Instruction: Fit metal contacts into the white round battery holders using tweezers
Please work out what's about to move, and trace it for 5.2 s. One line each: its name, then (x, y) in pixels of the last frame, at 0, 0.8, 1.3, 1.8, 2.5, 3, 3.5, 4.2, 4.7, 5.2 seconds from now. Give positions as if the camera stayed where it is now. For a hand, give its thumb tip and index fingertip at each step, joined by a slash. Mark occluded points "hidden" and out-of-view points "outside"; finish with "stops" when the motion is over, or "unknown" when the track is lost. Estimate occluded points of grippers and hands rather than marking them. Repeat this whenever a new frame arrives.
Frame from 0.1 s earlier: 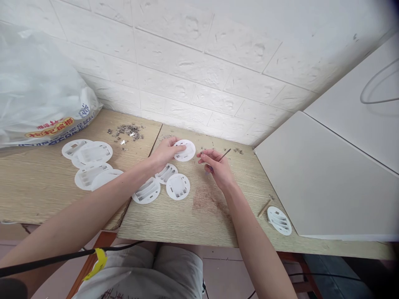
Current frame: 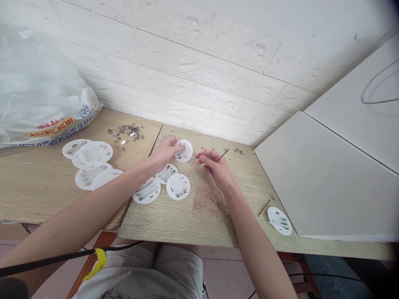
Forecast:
white round battery holder: (183, 150) (180, 144) (179, 143) (175, 139) (179, 147) stops
white round battery holder: (178, 187) (178, 187) (178, 186) (200, 175) (205, 184) (196, 174) (194, 175) (196, 170) stops
metal tweezers: (219, 159) (217, 162) (201, 167) (224, 171) (217, 201) (205, 194) (207, 192) (211, 189) (215, 189) (216, 189)
left hand: (188, 147)/(185, 145) (180, 141)/(177, 140) (180, 139)/(174, 140) (175, 134)/(168, 138) (177, 143)/(172, 143) stops
right hand: (201, 156)/(200, 156) (196, 164)/(195, 165) (186, 180)/(184, 182) (208, 172)/(208, 175) (213, 197)/(208, 198) (202, 193)/(196, 192) (197, 191)/(191, 191) (203, 183)/(201, 180) (210, 182)/(209, 181) (211, 182)/(209, 182)

